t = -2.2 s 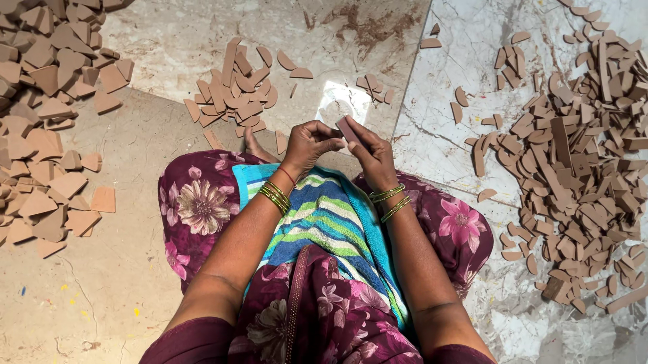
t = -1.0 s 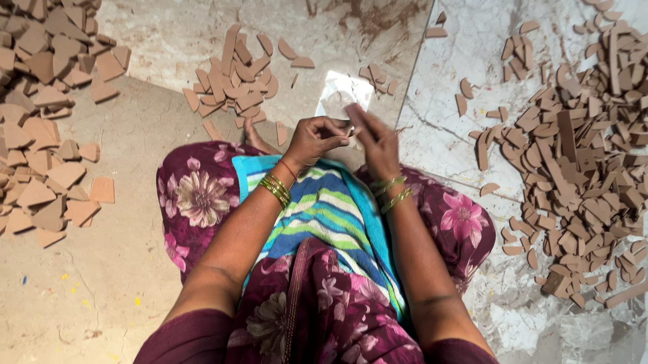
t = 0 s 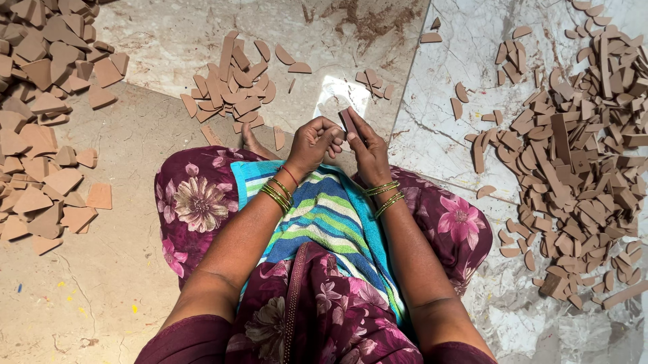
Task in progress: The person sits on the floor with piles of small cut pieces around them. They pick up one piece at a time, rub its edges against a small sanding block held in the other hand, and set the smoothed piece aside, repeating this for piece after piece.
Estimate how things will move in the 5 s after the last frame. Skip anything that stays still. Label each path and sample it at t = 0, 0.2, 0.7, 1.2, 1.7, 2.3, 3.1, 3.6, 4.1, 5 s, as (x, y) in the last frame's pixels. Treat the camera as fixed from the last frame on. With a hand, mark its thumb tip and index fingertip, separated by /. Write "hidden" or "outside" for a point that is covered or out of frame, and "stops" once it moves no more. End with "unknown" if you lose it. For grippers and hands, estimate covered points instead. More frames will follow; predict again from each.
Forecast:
dark brown sanding block: (348, 123) (346, 122) (345, 124) (340, 126) (342, 127) (341, 128) (353, 121) (334, 127) (341, 122) (337, 130)
small curved terracotta piece: (337, 132) (331, 124) (330, 118) (332, 106) (331, 108) (330, 115) (332, 117) (324, 114) (332, 133) (325, 112)
left hand: (334, 127)/(336, 130) (327, 122)/(331, 125) (322, 117)/(327, 115) (329, 125)/(330, 103) (330, 127)/(332, 107) (328, 129)/(332, 114) (326, 125)/(334, 110) (323, 127)/(325, 116) (334, 134)/(334, 123) (326, 125)/(328, 110)
right hand: (348, 134)/(350, 109) (348, 134)/(350, 109) (346, 135)/(347, 111) (338, 138)/(342, 111) (343, 139)/(346, 110) (341, 142)/(342, 115) (356, 131)/(355, 107) (338, 139)/(340, 112) (342, 137)/(345, 110) (337, 144)/(338, 115)

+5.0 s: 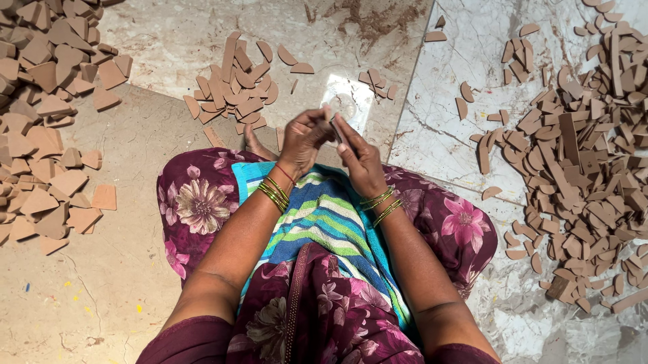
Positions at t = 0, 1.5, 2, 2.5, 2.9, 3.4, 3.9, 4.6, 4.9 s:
dark brown sanding block: (339, 130) (365, 112) (355, 121) (368, 113) (405, 92) (371, 105) (366, 106) (388, 110) (389, 134)
small curved terracotta piece: (328, 112) (346, 134) (343, 135) (316, 117) (286, 88) stops
rounded terracotta wedge piece: (377, 78) (377, 78) (377, 78) (377, 78) (377, 78) (377, 78) (371, 83) (338, 103) (347, 122)
left hand: (329, 126)/(331, 110) (344, 136)/(350, 128) (342, 133)/(342, 130) (319, 113)/(311, 107) (305, 111)/(286, 99) (322, 120)/(314, 105) (333, 123)/(330, 109) (339, 120)/(334, 96) (349, 133)/(356, 114)
right hand: (340, 145)/(341, 116) (367, 124)/(368, 102) (353, 134)/(358, 108) (368, 123)/(369, 104) (390, 90)/(403, 91) (369, 112)/(376, 102) (358, 109)/(365, 92) (363, 119)/(369, 113) (370, 142)/(373, 137)

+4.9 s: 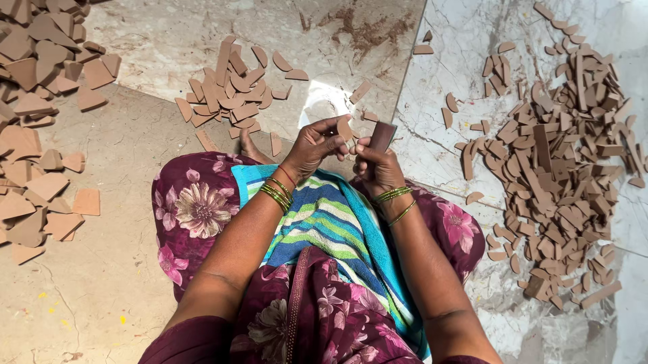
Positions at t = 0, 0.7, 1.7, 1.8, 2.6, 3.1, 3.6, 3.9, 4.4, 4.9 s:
dark brown sanding block: (380, 141) (337, 132) (332, 135) (333, 133) (338, 132) (341, 130) (344, 137) (369, 139) (379, 192) (352, 264)
rounded terracotta wedge piece: (345, 127) (331, 117) (322, 115) (324, 115) (331, 133) (333, 135) (336, 132) (338, 133) (338, 138) (342, 139)
left hand: (341, 139)/(348, 120) (324, 130)/(328, 110) (314, 123)/(316, 113) (317, 125)/(320, 115) (333, 136)/(332, 115) (333, 129)/(333, 111) (332, 128)/(333, 112) (325, 131)/(331, 112) (326, 137)/(329, 125) (332, 138)/(335, 127)
right hand: (361, 148)/(363, 143) (334, 146)/(339, 120) (329, 148)/(332, 123) (331, 149)/(333, 123) (335, 142)/(343, 118) (342, 146)/(347, 119) (342, 148)/(348, 121) (375, 141)/(366, 121) (362, 198)/(363, 184) (351, 279)/(348, 261)

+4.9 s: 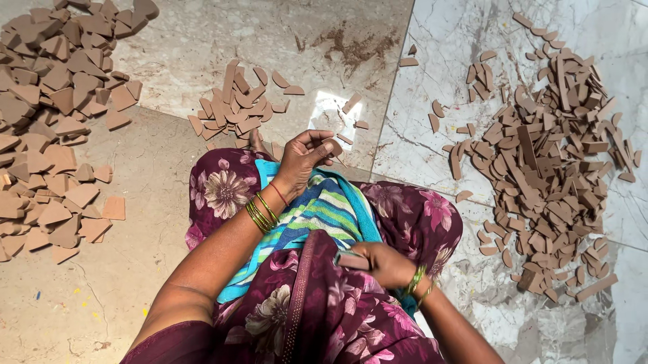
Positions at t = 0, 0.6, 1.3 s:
dark brown sanding block: (352, 261) (365, 265) (414, 218)
left hand: (330, 146)/(332, 136) (338, 148)/(341, 140) (371, 208)/(372, 198)
right hand: (351, 276)/(348, 259) (379, 262)/(375, 256) (394, 228)/(409, 199)

